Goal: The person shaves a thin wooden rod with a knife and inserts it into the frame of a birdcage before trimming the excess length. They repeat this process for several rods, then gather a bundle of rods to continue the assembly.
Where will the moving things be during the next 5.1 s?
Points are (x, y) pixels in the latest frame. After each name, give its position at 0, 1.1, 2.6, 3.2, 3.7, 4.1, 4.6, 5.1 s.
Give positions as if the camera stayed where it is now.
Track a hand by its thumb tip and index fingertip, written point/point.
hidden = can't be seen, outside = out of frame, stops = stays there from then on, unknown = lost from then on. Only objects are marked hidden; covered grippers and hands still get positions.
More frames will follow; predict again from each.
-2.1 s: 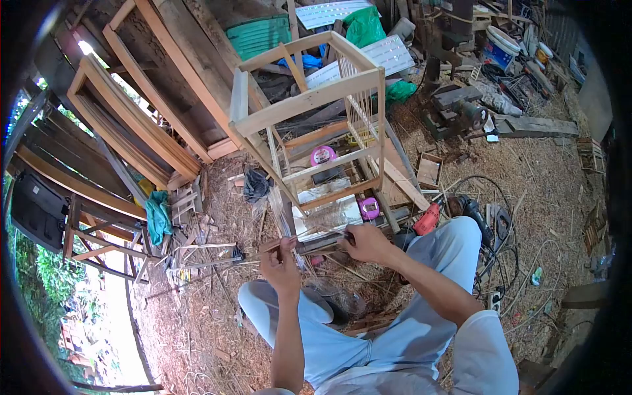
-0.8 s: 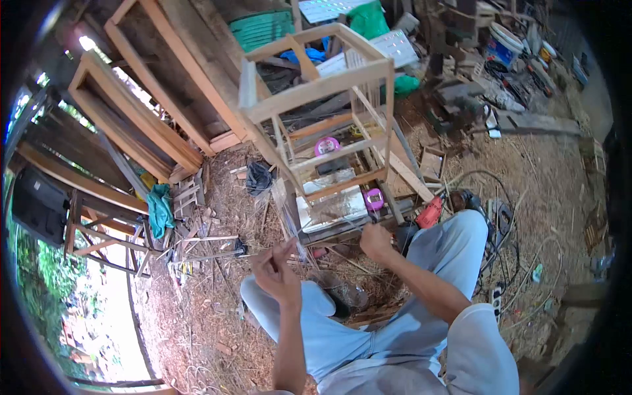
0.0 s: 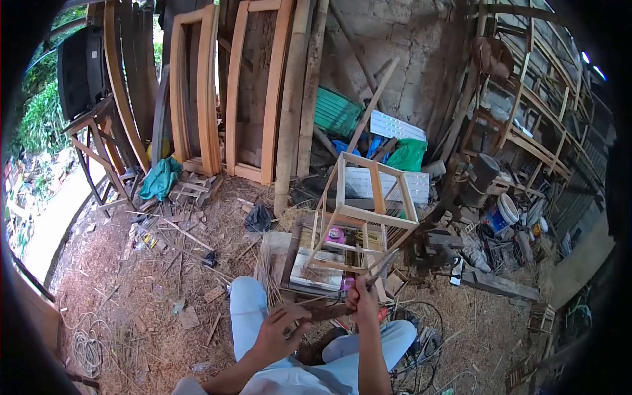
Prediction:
knife with dark handle: (371, 279) (334, 295) (339, 301) (328, 299) (360, 282) (323, 295) (346, 291) (356, 295)
thin wooden rod: (321, 309) (325, 298) (335, 304) (326, 297) (312, 297) (314, 299) (294, 299) (304, 300)
left hand: (309, 322)/(308, 310) (319, 302)/(320, 298) (326, 307)/(328, 306) (320, 298)/(319, 298) (290, 307)/(291, 305) (314, 304)/(313, 303) (284, 304)/(284, 302) (276, 304)/(277, 304)
right hand: (363, 274)/(356, 281) (335, 289)/(323, 293) (341, 299)/(338, 304) (330, 293)/(323, 296) (356, 274)/(348, 277) (325, 293)/(321, 302) (347, 285)/(338, 291) (353, 289)/(354, 298)

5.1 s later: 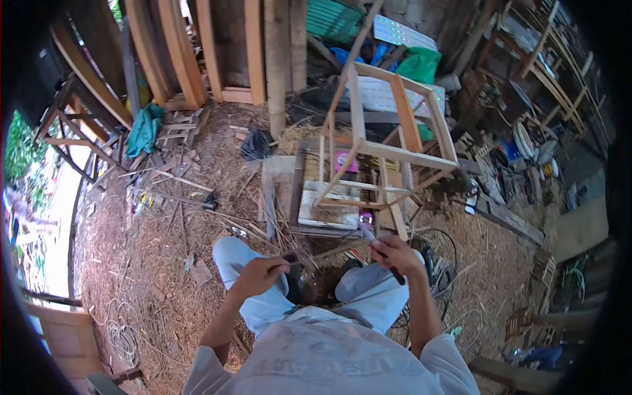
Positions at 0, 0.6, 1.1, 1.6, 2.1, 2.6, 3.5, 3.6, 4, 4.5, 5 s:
knife with dark handle: (378, 247) (365, 246) (372, 247) (357, 257) (338, 230) (356, 223) (329, 227) (328, 226) (332, 232) (325, 224) (329, 227)
thin wooden rod: (318, 257) (321, 242) (326, 253) (317, 257) (315, 219) (305, 198) (292, 230) (291, 228) (258, 219) (273, 221) (278, 223)
left hand: (285, 267)/(287, 265) (301, 253)/(302, 251) (300, 265)/(301, 265) (304, 267)/(307, 263) (307, 211)/(306, 206) (306, 199)/(303, 194) (317, 205)/(316, 201) (318, 204)/(317, 199) (295, 215)/(297, 212) (308, 219)/(310, 217) (308, 219)/(310, 219)
right hand: (375, 239)/(376, 251) (363, 237)/(355, 238) (362, 240)/(355, 242) (360, 243)/(344, 239) (334, 235)/(333, 229) (352, 229)/(351, 214) (329, 230)/(333, 229) (326, 233)/(330, 228) (331, 234)/(336, 234) (323, 229)/(328, 223) (333, 233)/(335, 229)

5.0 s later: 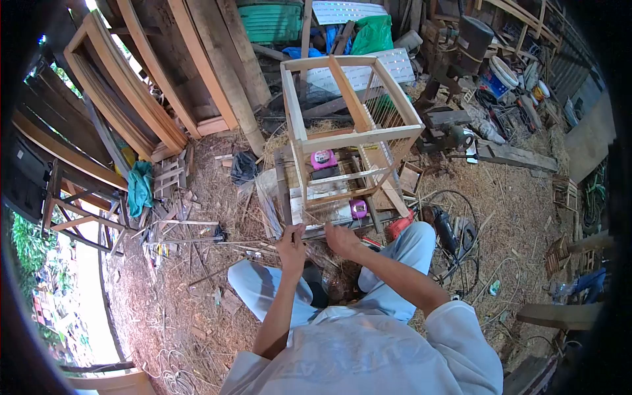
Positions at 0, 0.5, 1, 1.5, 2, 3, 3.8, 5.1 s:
knife with dark handle: (326, 227) (337, 229) (348, 221) (409, 189) (349, 237) (350, 244) (383, 219) (361, 231)
thin wooden rod: (272, 240) (277, 237) (296, 243) (331, 253) (334, 246) (339, 247) (351, 247) (344, 247)
left hand: (298, 227)/(301, 226) (295, 225)/(296, 224) (300, 245)/(311, 247) (323, 261)/(327, 256) (343, 243)/(346, 241) (341, 249)/(344, 247) (338, 260)/(345, 253) (338, 255)/(341, 250)
right hand: (331, 231)/(332, 227) (341, 236)/(341, 228) (334, 229)/(331, 228) (394, 197)/(391, 185) (351, 234)/(355, 230) (353, 235)/(355, 234) (388, 212)/(389, 210) (365, 229)/(367, 227)

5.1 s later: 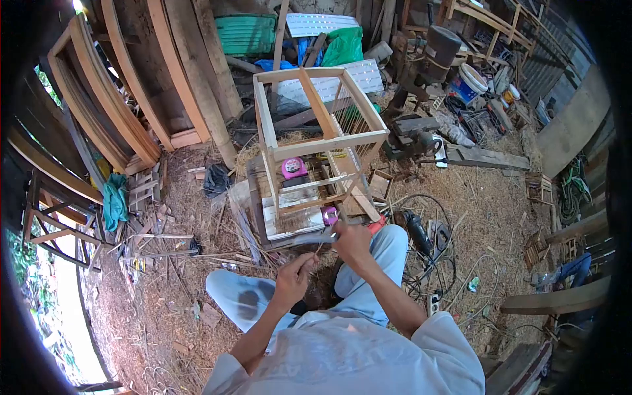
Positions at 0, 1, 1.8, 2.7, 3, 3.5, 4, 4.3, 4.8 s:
knife with dark handle: (333, 235) (362, 203) (335, 242) (328, 251) (339, 234) (372, 214) (340, 240) (364, 213) (394, 199)
thin wooden rod: (317, 251) (316, 244) (314, 255) (322, 259) (319, 255) (328, 245) (323, 254) (323, 258) (321, 269)
left hand: (312, 259)/(315, 254) (309, 254)/(315, 240) (314, 254)/(317, 239) (323, 257)/(327, 260) (322, 258)/(328, 253) (318, 258)/(326, 251) (320, 260)/(326, 253) (320, 263)/(323, 256) (314, 275)/(319, 269)
right hand: (337, 233)/(338, 231) (342, 207)/(342, 218) (338, 237)/(339, 232) (334, 247)/(336, 244) (345, 228)/(345, 225) (347, 220)/(343, 215) (332, 241)/(337, 234) (365, 209)/(368, 210) (392, 187)/(393, 193)

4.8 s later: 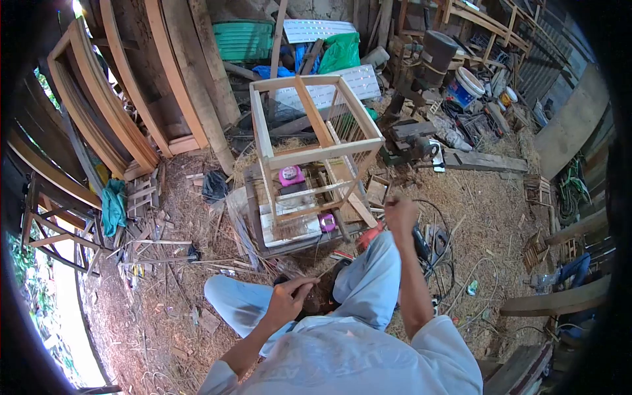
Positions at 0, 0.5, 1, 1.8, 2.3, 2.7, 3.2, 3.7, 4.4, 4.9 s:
knife with dark handle: (390, 205) (347, 222) (364, 213) (349, 220) (334, 223) (329, 218) (323, 222) (329, 228) (328, 219) (356, 204)
thin wooden rod: (318, 276) (316, 256) (324, 262) (313, 250) (314, 256) (308, 252) (302, 253) (305, 253) (304, 251) (296, 248)
left hand: (311, 282)/(316, 276) (309, 272)/(318, 257) (317, 278)/(324, 264) (311, 260)/(317, 245) (313, 260)/(318, 243) (306, 253)/(312, 238) (302, 255)/(308, 244) (305, 254)/(310, 242) (295, 257)/(297, 246) (285, 250)/(290, 239)
right hand: (388, 193)/(390, 200) (330, 224)/(324, 233) (358, 213)/(359, 213) (348, 223)/(345, 230) (346, 222)/(344, 227) (329, 232)/(329, 234) (323, 229)/(326, 236) (332, 227)/(329, 235) (335, 225)/(331, 229) (353, 210)/(350, 219)

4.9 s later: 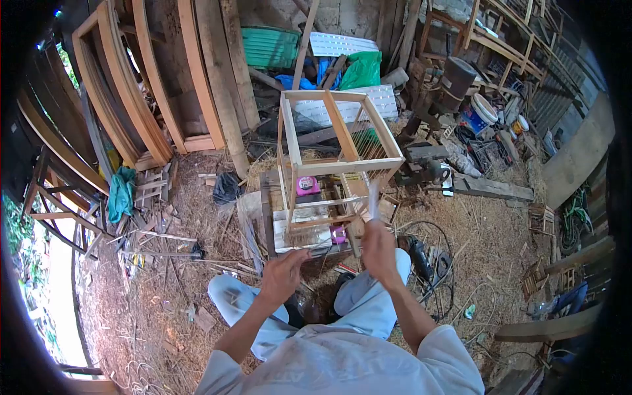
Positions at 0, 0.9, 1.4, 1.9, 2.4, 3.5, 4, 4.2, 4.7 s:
knife with dark handle: (373, 217) (363, 213) (342, 234) (344, 223) (354, 218) (334, 236) (341, 227) (354, 217) (378, 224)
left hand: (300, 255)/(306, 245) (311, 258)/(313, 252) (309, 261)/(312, 260) (298, 252)/(301, 246) (303, 251)/(306, 247) (309, 254)/(311, 253) (303, 254)/(310, 247) (301, 251)/(308, 245) (300, 237)/(303, 232)
right hand: (370, 223)/(365, 232) (364, 215)/(352, 221) (344, 238)/(345, 251) (347, 233)/(346, 239) (352, 222)/(351, 232) (339, 240)/(339, 247) (347, 235)/(344, 246) (347, 236)/(350, 241) (364, 227)/(360, 234)

